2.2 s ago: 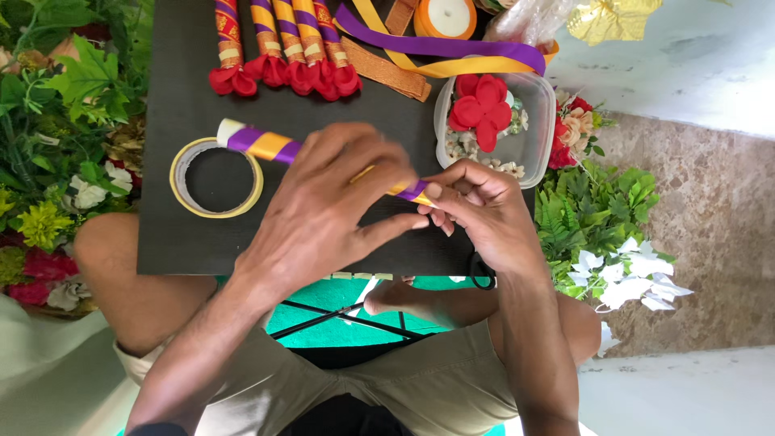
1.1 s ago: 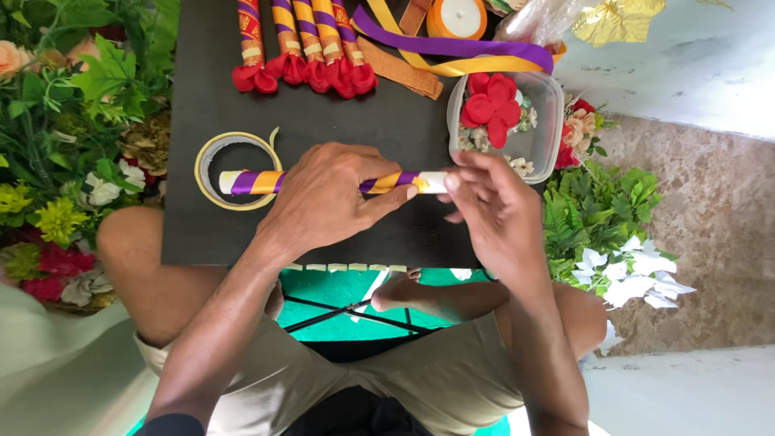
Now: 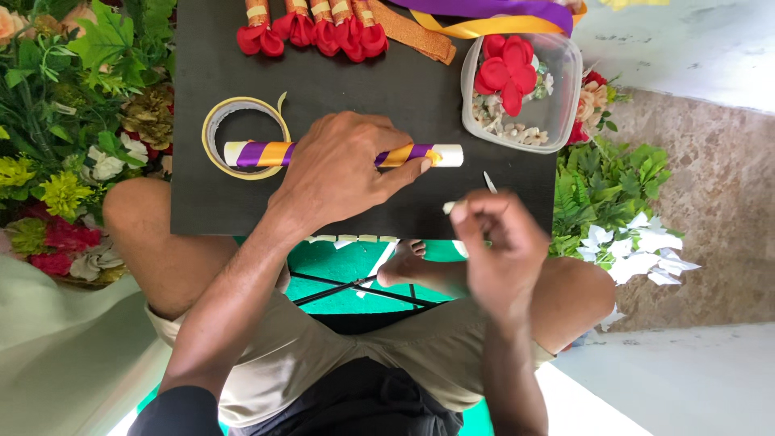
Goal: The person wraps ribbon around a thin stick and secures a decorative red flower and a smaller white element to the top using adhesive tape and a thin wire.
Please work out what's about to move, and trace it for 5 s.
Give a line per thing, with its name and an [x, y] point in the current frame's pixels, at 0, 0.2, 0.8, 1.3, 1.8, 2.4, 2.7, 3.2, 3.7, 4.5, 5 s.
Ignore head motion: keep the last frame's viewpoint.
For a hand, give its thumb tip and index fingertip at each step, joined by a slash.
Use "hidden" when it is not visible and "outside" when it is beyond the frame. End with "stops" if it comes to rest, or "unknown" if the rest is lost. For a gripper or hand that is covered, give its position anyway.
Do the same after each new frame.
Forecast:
purple and gold striped stick: [343, 155] [344, 155] [344, 156] [347, 154] [348, 153] [351, 156] [365, 156] [368, 147] [345, 126] [342, 128] [349, 142]
copper glitter ribbon strip: [414, 35] [414, 35] [414, 35] [414, 35] [414, 35] [414, 35] [414, 35] [399, 26] [413, 31] [405, 26] outside
small piece of tape: [449, 207] [456, 158] [443, 155] [446, 152] [438, 152] [435, 127] hidden hidden hidden hidden hidden
left hand: [418, 164]/[411, 152] [420, 167]/[413, 158] [421, 171]/[412, 161] [423, 168]/[412, 163] [422, 158]/[409, 153] [419, 141]/[406, 143] [418, 108]/[397, 132] [409, 78]/[396, 140] [367, 46]/[382, 79] [374, 57]/[376, 87] [393, 81]/[406, 113]
right hand: [456, 206]/[461, 209] [454, 157]/[457, 155] [441, 163]/[448, 160] [440, 162]/[451, 154] [441, 152]/[443, 143] [480, 106]/[461, 94] [407, 46]/[421, 50] [401, 39]/[421, 17] [418, 26]/[419, 30] [402, 26]/[408, 34] outside

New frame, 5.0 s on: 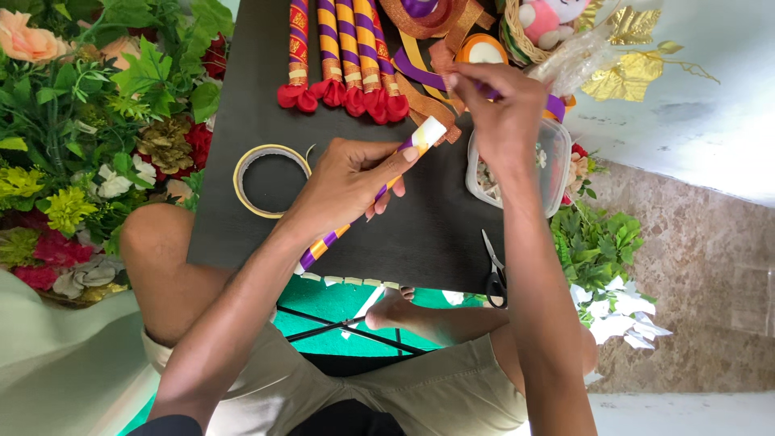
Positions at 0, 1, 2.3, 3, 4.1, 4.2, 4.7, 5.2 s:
purple and gold striped stick: [369, 197] [382, 224] [367, 216] [364, 216] [342, 221] [341, 220] [336, 227] [349, 236]
copper glitter ribbon strip: [444, 67] [479, 200] [480, 210] [474, 212] [436, 263] [431, 263] [415, 274] [445, 277]
small piece of tape: hidden hidden hidden hidden [390, 284] [390, 285] [405, 293] [449, 233]
left hand: [416, 152]/[422, 177] [441, 187]/[444, 177] [437, 206]/[432, 209] [431, 206]/[424, 215] [426, 208]/[362, 220] [419, 210]/[365, 225] [428, 223]/[361, 231] [446, 246]/[370, 247]
right hand: [449, 74]/[454, 67] [453, 194]/[458, 193] [449, 198]/[458, 208] [448, 201]/[458, 212] [392, 288]/[381, 302] [395, 289]/[386, 295] [411, 294]/[414, 296] [452, 241]/[454, 235]

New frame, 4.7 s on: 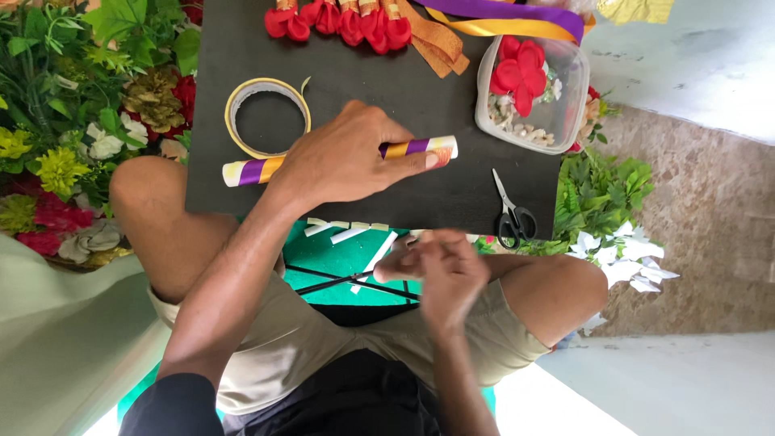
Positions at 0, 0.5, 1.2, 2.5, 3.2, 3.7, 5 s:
purple and gold striped stick: [340, 161] [355, 169] [353, 164] [361, 165] [384, 157] [395, 164] [420, 183]
copper glitter ribbon strip: [440, 157] [450, 178] [437, 180] hidden [465, 158] [473, 137] [479, 127]
small piece of tape: [415, 235] [461, 163] [448, 157] [452, 159] [467, 129] hidden hidden
left hand: [439, 153]/[367, 164] [458, 175]/[378, 179] [439, 171]/[417, 186] [446, 166]/[428, 177] [456, 143]/[440, 154] [463, 134]/[450, 163] [460, 118]/[462, 161]
right hand: [421, 236]/[425, 238] [464, 170]/[466, 163] [456, 170]/[457, 155] [459, 168]/[452, 152] [474, 151]/[464, 121] [472, 134]/[474, 147] [478, 134]/[485, 145]

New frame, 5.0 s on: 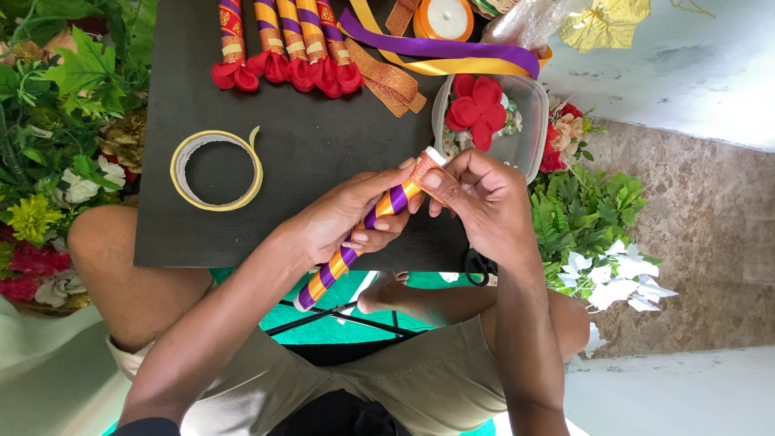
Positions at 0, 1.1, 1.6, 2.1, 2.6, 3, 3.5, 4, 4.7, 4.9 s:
left hand: [405, 164]/[412, 205] [394, 162]/[394, 206] [404, 155]/[396, 212] [408, 163]/[393, 217] [415, 165]/[417, 222] [404, 151]/[399, 207] [395, 152]/[399, 201] [403, 148]/[399, 203] [404, 151]/[399, 206] [401, 157]/[394, 213]
right hand: [425, 178]/[434, 188] [430, 176]/[436, 186] [429, 174]/[436, 187] [424, 180]/[417, 148] [429, 177]/[428, 166] [430, 174]/[432, 182] [424, 171]/[429, 185] [423, 174]/[428, 187] stops

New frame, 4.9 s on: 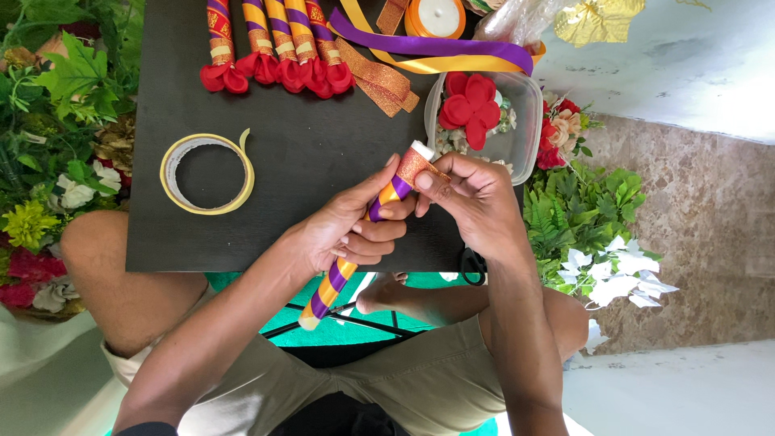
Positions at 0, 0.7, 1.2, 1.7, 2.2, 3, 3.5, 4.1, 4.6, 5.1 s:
purple and gold striped stick: [366, 235] [366, 237] [366, 236] [364, 244] [370, 234] [361, 227] [363, 232] [361, 244] [381, 241] [371, 248]
copper glitter ribbon strip: [414, 167] [416, 170] [411, 171] [412, 177] [418, 169] [415, 159] [415, 160] [417, 170] [430, 177] [427, 181]
left hand: [393, 157]/[387, 213] [390, 156]/[380, 213] [391, 156]/[376, 217] [392, 165]/[372, 224] [408, 172]/[409, 224] [390, 153]/[393, 203] [391, 147]/[394, 204] [393, 161]/[386, 215] [412, 170]/[427, 219] [419, 182]/[419, 220]
right hand: [414, 177]/[417, 191] [423, 175]/[428, 186] [418, 175]/[423, 188] [414, 184]/[403, 165] [418, 177]/[413, 171] [421, 172]/[424, 188] [419, 172]/[425, 189] [424, 181]/[427, 182] [432, 189]/[427, 181] [421, 190]/[426, 186]

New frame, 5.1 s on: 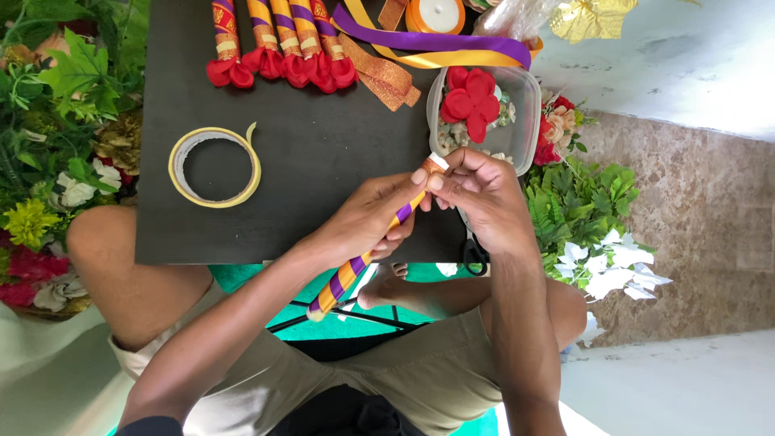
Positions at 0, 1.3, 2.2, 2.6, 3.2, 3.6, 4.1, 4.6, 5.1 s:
purple and gold striped stick: [377, 237] [326, 211] [354, 220] [354, 221] [359, 224] [360, 223] [357, 227] [349, 234] [264, 152]
copper glitter ribbon strip: [431, 171] [367, 133] [396, 148] [397, 148] [400, 152] [399, 154] [403, 158] [403, 162] [181, 68]
small piece of tape: hidden [351, 257] [404, 158] [411, 160] [405, 162] [404, 166] [405, 169] [406, 169] [190, 73]
left hand: [423, 172]/[423, 210] [357, 135]/[368, 173] [391, 153]/[402, 176] [393, 152]/[399, 181] [397, 158]/[401, 183] [399, 160]/[405, 189] [397, 161]/[398, 198] [390, 155]/[390, 201] [171, 85]/[238, 101]
right hand: [425, 181]/[430, 177] [360, 266]/[356, 267] [413, 160]/[411, 171] [420, 163]/[419, 170] [407, 161]/[410, 171] [407, 163]/[410, 174] [407, 169]/[412, 175] [416, 174]/[406, 168] [358, 254]/[356, 223]

